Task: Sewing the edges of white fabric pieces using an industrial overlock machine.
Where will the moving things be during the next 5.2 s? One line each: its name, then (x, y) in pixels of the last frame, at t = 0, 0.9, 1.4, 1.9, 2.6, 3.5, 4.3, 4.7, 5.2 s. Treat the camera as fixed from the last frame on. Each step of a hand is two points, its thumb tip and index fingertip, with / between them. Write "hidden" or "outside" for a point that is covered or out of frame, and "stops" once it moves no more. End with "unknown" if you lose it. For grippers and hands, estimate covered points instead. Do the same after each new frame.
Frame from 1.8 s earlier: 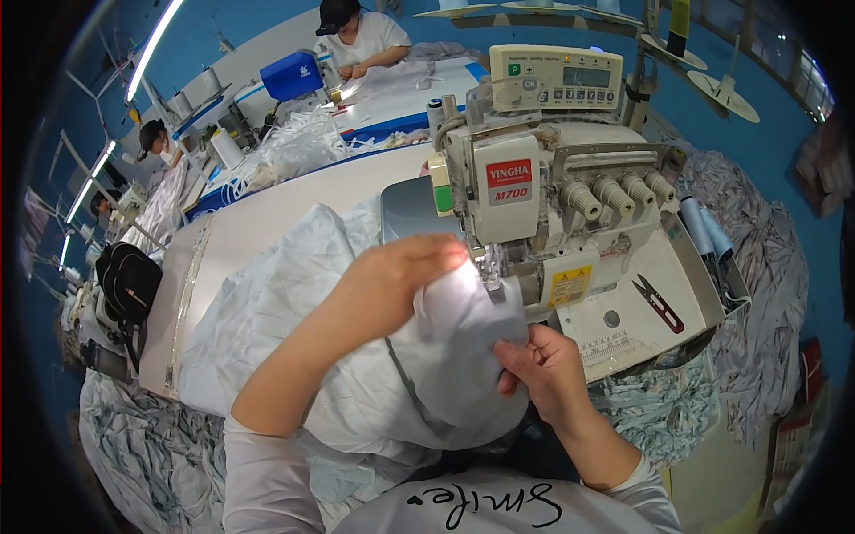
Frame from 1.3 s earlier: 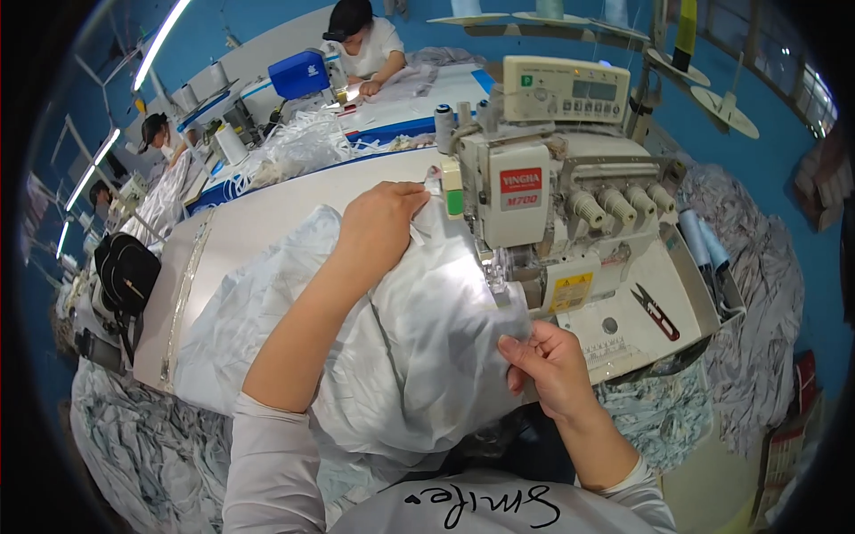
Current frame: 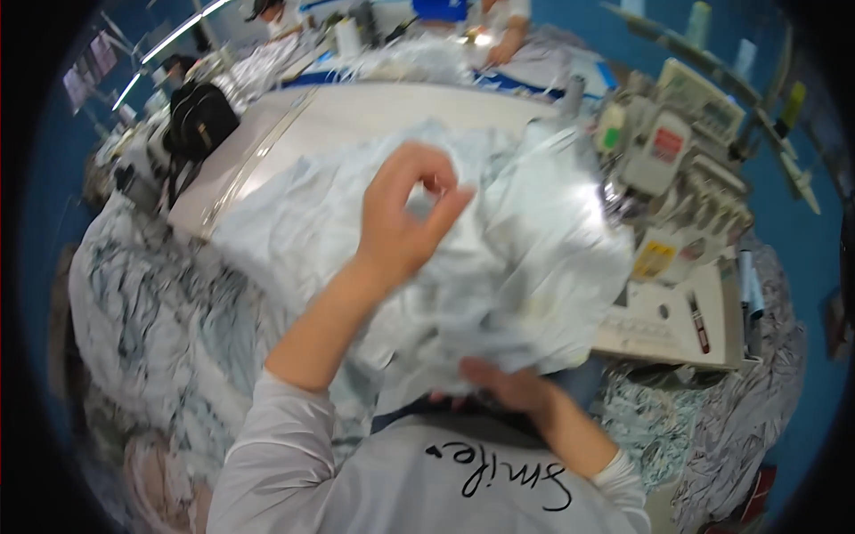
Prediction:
white and pale blue fabric sheet: (448, 260) (370, 318) (451, 231) (541, 284) (415, 245) (462, 247) (507, 243) (508, 209) (509, 170)
left hand: (464, 215)/(449, 201) (292, 282)/(321, 266) unknown
right hand: (458, 369)/(440, 373) (453, 354)/(449, 320) (369, 335)/(382, 296) (777, 264)/(765, 261) (496, 375)/(495, 358) (586, 271)/(577, 282) stops

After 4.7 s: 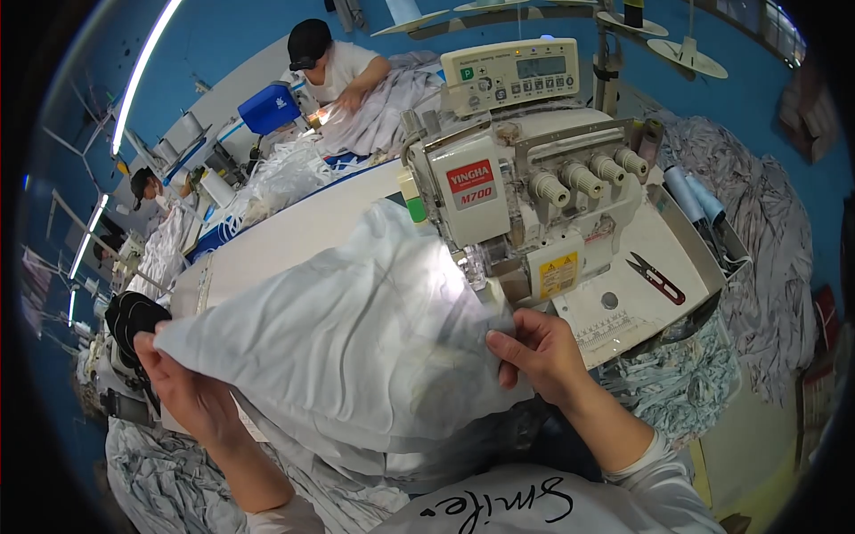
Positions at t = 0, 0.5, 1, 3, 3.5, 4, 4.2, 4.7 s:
white and pale blue fabric sheet: (361, 347) (337, 317) (381, 359) (363, 348) (347, 339) (369, 357) (355, 344) (378, 346)
left hand: (167, 348)/(162, 337) (114, 199)/(122, 179) (341, 393)/(337, 369) (220, 307)/(222, 306) (201, 269)/(200, 253) (230, 299)/(227, 289) (186, 220)/(181, 209) (350, 392)/(344, 383)

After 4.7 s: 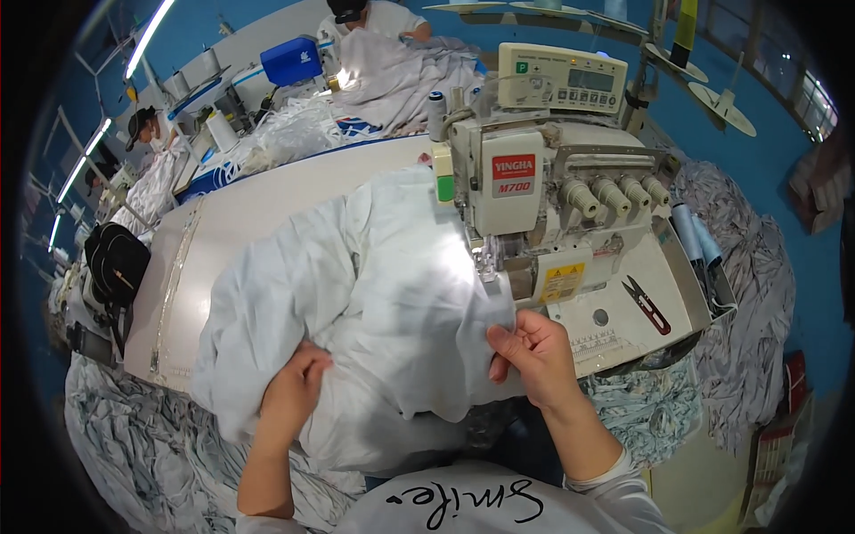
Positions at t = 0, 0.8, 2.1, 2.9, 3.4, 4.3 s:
white and pale blue fabric sheet: (367, 320) (331, 298) (372, 321) (352, 284) (327, 263) (315, 260)
left hand: (328, 364)/(323, 353) (159, 70)/(157, 66) (273, 197)/(259, 210) (247, 72)/(232, 81) (239, 8)/(222, 17) (201, 7)/(182, 5)

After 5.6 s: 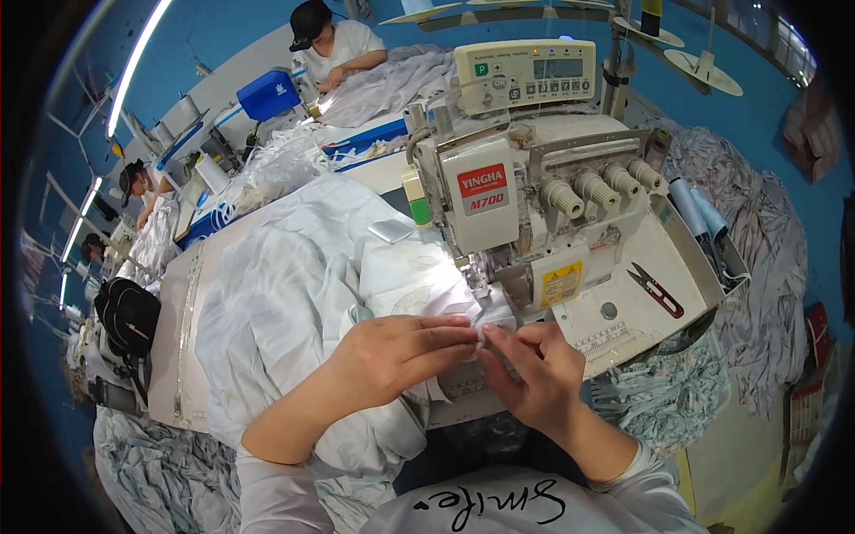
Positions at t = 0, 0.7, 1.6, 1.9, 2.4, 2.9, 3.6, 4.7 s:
white and pale blue fabric sheet: (307, 300) (279, 304) (276, 319) (272, 326) (269, 329) (295, 371) (418, 365) (293, 506)
red and black thread snips: (657, 291) (650, 288) (464, 322) (433, 328) (450, 323) (663, 287) hidden hidden
left hand: (441, 365)/(467, 347) (371, 284)/(408, 268) (381, 316)/(374, 295) (379, 316)/(377, 296) (377, 317)/(365, 303) (236, 363)/(206, 355) (347, 462)/(362, 455) outside/(212, 524)
right hand: (491, 353)/(493, 328) (655, 298)/(665, 277) (519, 329)/(517, 294) (487, 334)/(488, 298) (505, 325)/(503, 296) (667, 291)/(676, 273) (467, 350)/(456, 357) outside

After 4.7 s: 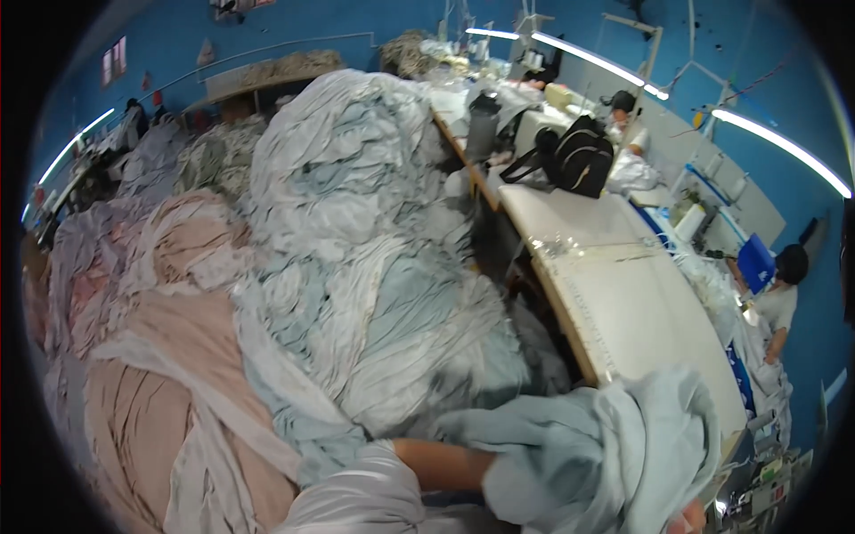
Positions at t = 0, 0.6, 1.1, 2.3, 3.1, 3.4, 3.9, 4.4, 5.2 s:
white and pale blue fabric sheet: (601, 454) (425, 18) (409, 164) hidden hidden hidden hidden hidden hidden
white and pale blue fabric sheet: (297, 414) (297, 414) (297, 414) (315, 421) (384, 365) (379, 368) (442, 387) (510, 369) (469, 296)
left hand: (570, 393)/(559, 357) (422, 70)/(412, 38) (405, 412)/(392, 393) (360, 451)/(350, 437) (365, 265)/(353, 263) (404, 416)/(389, 428) (504, 358)/(478, 377) (640, 176)/(642, 205) unknown
right hand: (630, 529)/(660, 513) (618, 483)/(624, 477) (589, 503)/(595, 499) (624, 455)/(643, 408) (626, 454)/(643, 410) unknown

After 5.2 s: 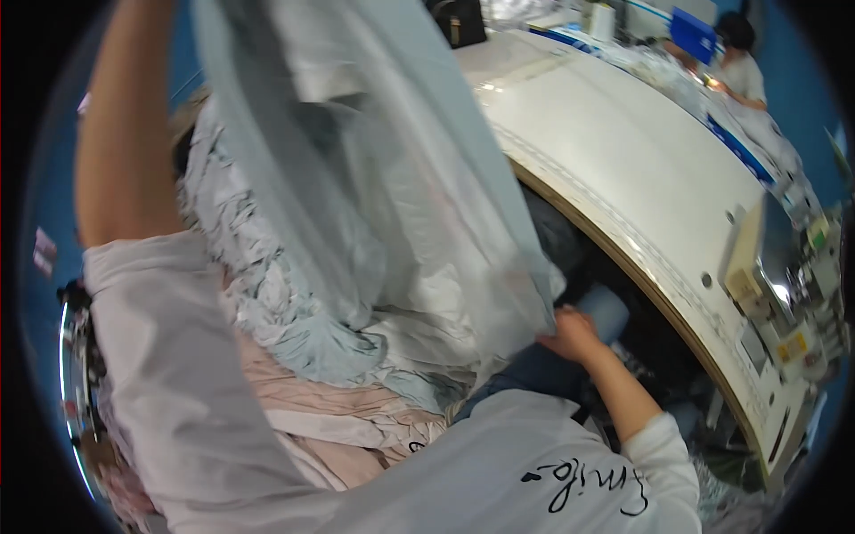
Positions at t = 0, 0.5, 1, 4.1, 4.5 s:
white and pale blue fabric sheet: (387, 187) (616, 195) (703, 321) (804, 327) (740, 411)

